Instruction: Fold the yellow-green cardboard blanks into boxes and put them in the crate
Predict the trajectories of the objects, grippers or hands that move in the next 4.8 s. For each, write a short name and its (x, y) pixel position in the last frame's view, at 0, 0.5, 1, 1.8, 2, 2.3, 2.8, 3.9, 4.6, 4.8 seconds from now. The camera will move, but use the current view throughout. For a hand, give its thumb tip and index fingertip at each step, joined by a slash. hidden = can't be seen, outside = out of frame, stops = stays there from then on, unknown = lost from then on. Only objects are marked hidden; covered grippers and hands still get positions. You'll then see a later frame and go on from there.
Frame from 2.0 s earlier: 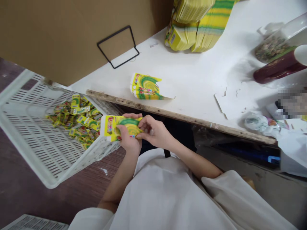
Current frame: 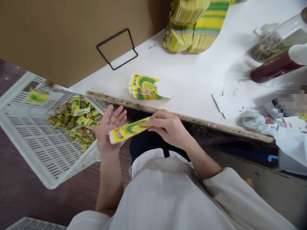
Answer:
yellow-green cardboard box blank: (130, 130) (147, 122) (144, 128) (131, 121) (83, 134) hidden hidden hidden hidden hidden
yellow-green cardboard box blank: (145, 86) (145, 86) (145, 86) (145, 86) (145, 85) (146, 86) (146, 86) (120, 126) (129, 119) (134, 125)
left hand: (98, 123)/(117, 109) (156, 133)/(140, 115) (152, 131)/(140, 117) (134, 131)/(122, 114) (79, 143)/(104, 121) (116, 125)/(126, 116) (133, 122)/(135, 116) (117, 124)/(128, 115) (124, 117)/(125, 118) (102, 119)/(119, 110)
right hand: (149, 125)/(141, 126) (145, 119)/(148, 95) (145, 129)/(134, 113) (142, 122)/(142, 102) (152, 93)/(154, 87) (152, 92)/(155, 89) (155, 93)/(156, 90) (133, 135)/(135, 126) (140, 123)/(140, 125) (148, 125)/(143, 127)

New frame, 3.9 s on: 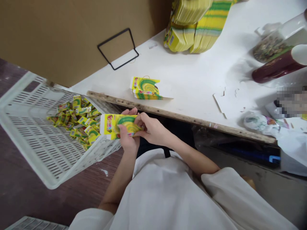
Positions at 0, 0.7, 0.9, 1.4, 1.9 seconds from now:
yellow-green cardboard box blank: (122, 127) (130, 120) (136, 125) (144, 118) (148, 123)
left hand: (118, 125)/(129, 116) (125, 118)/(127, 119) (104, 120)/(120, 110) (157, 130)/(139, 115) (155, 132)/(140, 116)
right hand: (134, 136)/(136, 127) (141, 123)/(141, 126) (149, 126)/(144, 127) (147, 120)/(150, 98) (144, 124)/(135, 113)

